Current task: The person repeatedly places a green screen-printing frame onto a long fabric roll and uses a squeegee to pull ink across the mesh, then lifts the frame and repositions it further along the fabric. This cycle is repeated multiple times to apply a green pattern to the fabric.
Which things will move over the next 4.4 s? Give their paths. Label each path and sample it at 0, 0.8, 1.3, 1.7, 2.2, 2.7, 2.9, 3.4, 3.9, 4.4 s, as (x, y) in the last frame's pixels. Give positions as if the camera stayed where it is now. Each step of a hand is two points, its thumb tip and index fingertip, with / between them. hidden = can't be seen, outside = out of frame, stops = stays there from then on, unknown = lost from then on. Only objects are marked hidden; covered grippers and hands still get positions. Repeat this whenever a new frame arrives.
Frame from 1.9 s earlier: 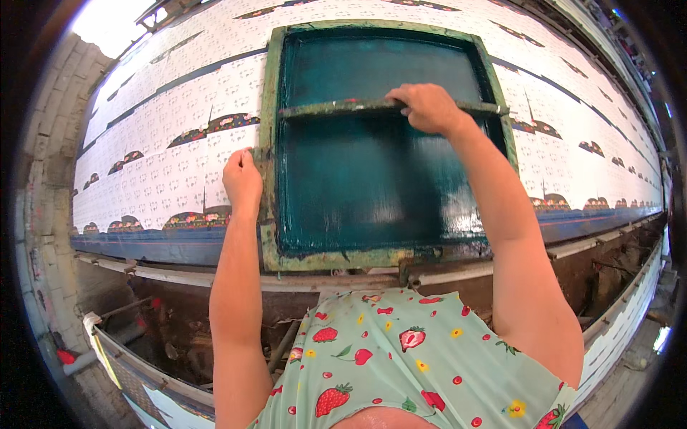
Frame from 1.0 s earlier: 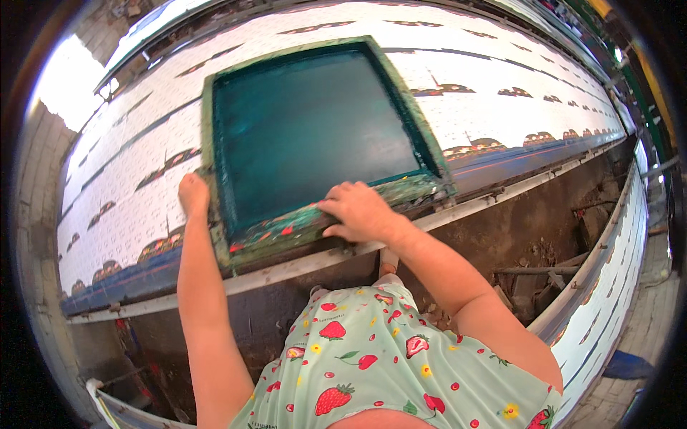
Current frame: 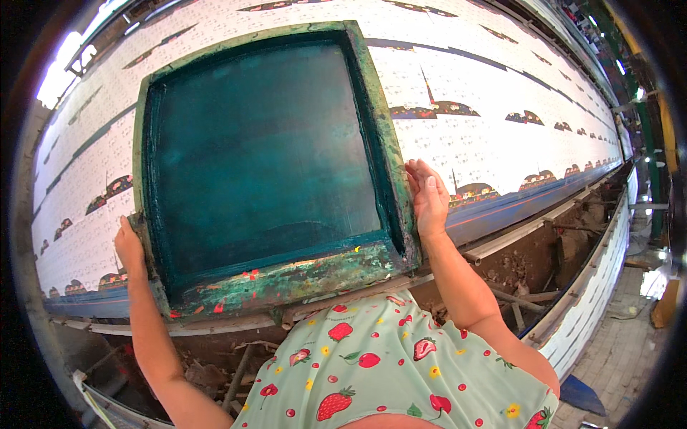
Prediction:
green screen-printing frame: (264, 161) (357, 136) (486, 126) (510, 129) (517, 131) (516, 138) (509, 137) stops
paint-stained wooden squeegee: (288, 280) (372, 241) (511, 207) (541, 203) (547, 201) (541, 202) (538, 198) (535, 204) (527, 155) (501, 80)
left hand: (123, 215)/(133, 226) (128, 175)/(157, 188) (351, 114)/(366, 137) (441, 134)/(447, 144) (466, 140)/(464, 142) (462, 137)/(458, 144) (455, 135)/(447, 147) (464, 133)/(444, 134) (465, 137)/(445, 136) (461, 147)/(441, 146)
right hand: (429, 177)/(418, 160) (504, 144)/(474, 121) (559, 145)/(542, 133) (574, 155)/(561, 145) (573, 157)/(562, 147) (551, 209)/(550, 200) (545, 202)/(540, 193) (544, 204)/(537, 196) (531, 157)/(527, 148) (505, 85)/(497, 76)

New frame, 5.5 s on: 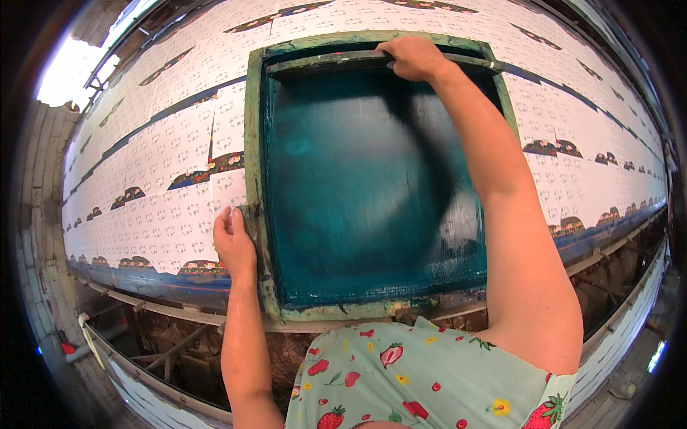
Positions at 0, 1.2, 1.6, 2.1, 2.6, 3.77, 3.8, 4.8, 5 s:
green screen-printing frame: (378, 172) (399, 171) (384, 158) (408, 169) (417, 167) (581, 167) stops
paint-stained wooden squeegee: (386, 57) (409, 283) (367, 246) (402, 282) (412, 287) (592, 241) (593, 241) (570, 236) (602, 237)
left hand: (235, 211)/(230, 208) (240, 181)/(238, 182) (210, 197)/(210, 199) (209, 203)/(211, 209) (219, 196)/(231, 207) (531, 159)/(525, 171) (536, 162)/(530, 173) (555, 176)/(547, 178) (556, 172)/(546, 178)
right hand: (394, 62)/(381, 51) (401, 293)/(401, 275) (451, 306)/(454, 289) (521, 214)/(523, 189) (547, 212)/(529, 192) (628, 189)/(619, 177) (629, 191)/(620, 179) (619, 221)/(622, 213) (604, 248)/(607, 238)

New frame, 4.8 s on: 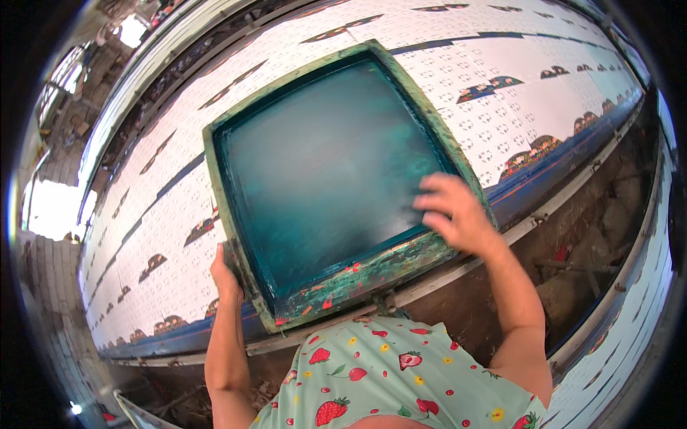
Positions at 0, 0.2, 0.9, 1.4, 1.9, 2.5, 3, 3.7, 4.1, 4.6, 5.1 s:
paint-stained wooden squeegee: (374, 271) (374, 272) (370, 276) (353, 225) (304, 122) (288, 89) (295, 95) (348, 225) (374, 265) (360, 267) (381, 271)
left hand: (219, 246)/(235, 244) (224, 240)/(241, 242) (239, 229)/(240, 232) (233, 237)/(240, 235) (228, 250)/(240, 256) (229, 255)/(239, 254) (227, 252)/(235, 258) (228, 236)/(235, 235) (227, 230)/(231, 229) (210, 248)/(214, 255) (211, 254)/(218, 263)
right hand: (428, 219)/(423, 201) (401, 283)/(387, 269) (391, 272)/(367, 264) (365, 227)/(341, 219) (306, 124)/(294, 121) (300, 89)/(284, 88) (304, 94)/(294, 94) (360, 225)/(346, 218) (371, 277)/(362, 258) (436, 230)/(431, 211) (469, 163)/(460, 144)

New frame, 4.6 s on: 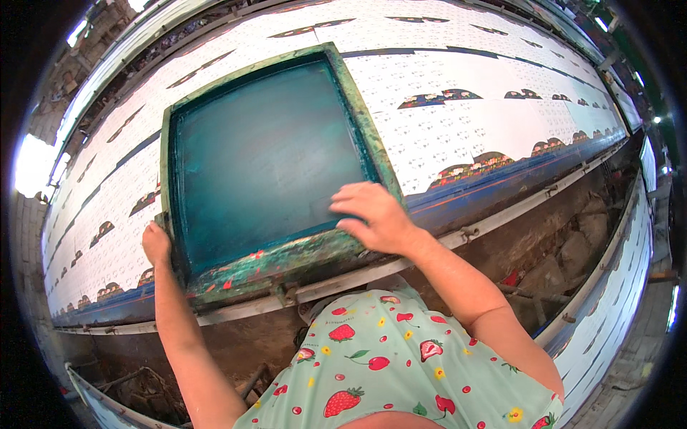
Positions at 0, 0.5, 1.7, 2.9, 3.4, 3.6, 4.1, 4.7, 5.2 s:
green screen-printing frame: (272, 168) (276, 165) (441, 114) (500, 109) (495, 118) (494, 118) (493, 114) (488, 120) (488, 120)
paint-stained wooden squeegee: (288, 261) (293, 263) (480, 186) (548, 170) (543, 173) (540, 169) (537, 173) (494, 97) (465, 51)
left hand: (152, 219)/(155, 227) (152, 225)/(158, 236) (250, 123)/(282, 149) (437, 122)/(439, 129) (439, 123)/(438, 137) (440, 121)/(431, 136) (453, 116)/(431, 123) (449, 124)/(429, 131) (440, 130)/(425, 137)
right hand: (341, 227)/(336, 207) (395, 167)/(392, 148) (531, 111)/(515, 101) (566, 128)/(559, 120) (552, 178)/(547, 167) (545, 173)/(539, 163) (550, 173)/(540, 163) (507, 99)/(495, 91) (474, 55)/(463, 49)

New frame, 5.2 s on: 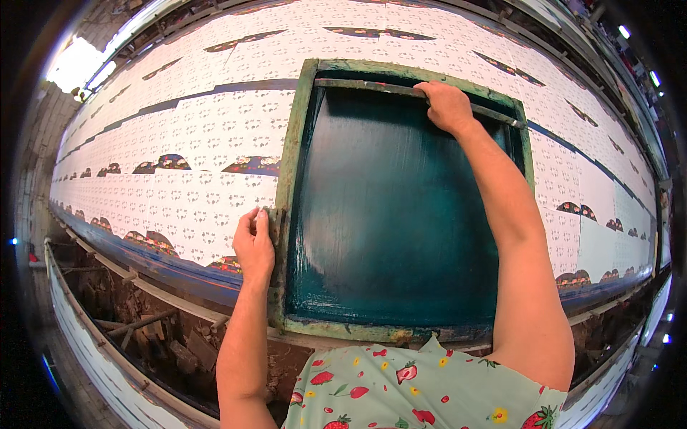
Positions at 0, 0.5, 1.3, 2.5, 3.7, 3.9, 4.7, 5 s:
green screen-printing frame: (406, 204) (406, 204) (406, 204) (406, 192) (485, 215) (531, 219) (587, 227) (589, 228)
paint-stained wooden squeegee: (421, 93) (429, 96) (415, 256) (371, 287) (473, 315) (528, 311) (597, 301) (597, 302)
left hand: (261, 211)/(258, 209) (260, 216)/(260, 217) (264, 198)/(272, 200) (239, 194)/(235, 201) (278, 180)/(303, 206) (373, 180)/(391, 208) (570, 235)/(565, 242) (569, 237)/(563, 240)
right hand: (434, 102)/(419, 89) (440, 103)/(426, 92) (431, 265)/(416, 249) (513, 292)/(526, 272) (589, 268)/(578, 242) (609, 256)/(600, 235) (629, 261)/(623, 251) (629, 263)/(623, 253)

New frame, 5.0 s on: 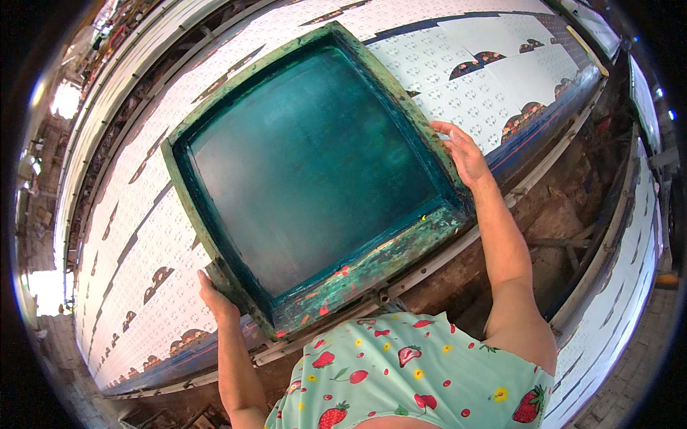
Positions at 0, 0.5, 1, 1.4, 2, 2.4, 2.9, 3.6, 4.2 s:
paint-stained wooden squeegee: (372, 272) (370, 273) (354, 253) (359, 275) (301, 169) (263, 112) (259, 101) (297, 152) (349, 238)
left hand: (197, 271)/(217, 265) (207, 265)/(225, 260) (218, 252)/(229, 256) (219, 252)/(226, 253) (220, 262)/(226, 264) (215, 271)/(223, 274) (217, 276)/(223, 278) (214, 263)/(221, 265) (214, 254)/(221, 256)
right hand: (452, 132)/(432, 125) (385, 282)/(371, 274) (366, 253)/(349, 249) (374, 269)/(351, 268) (304, 171)/(287, 170) (268, 111)/(253, 111) (268, 97)/(253, 98) (301, 152)/(289, 149) (360, 236)/(343, 238)

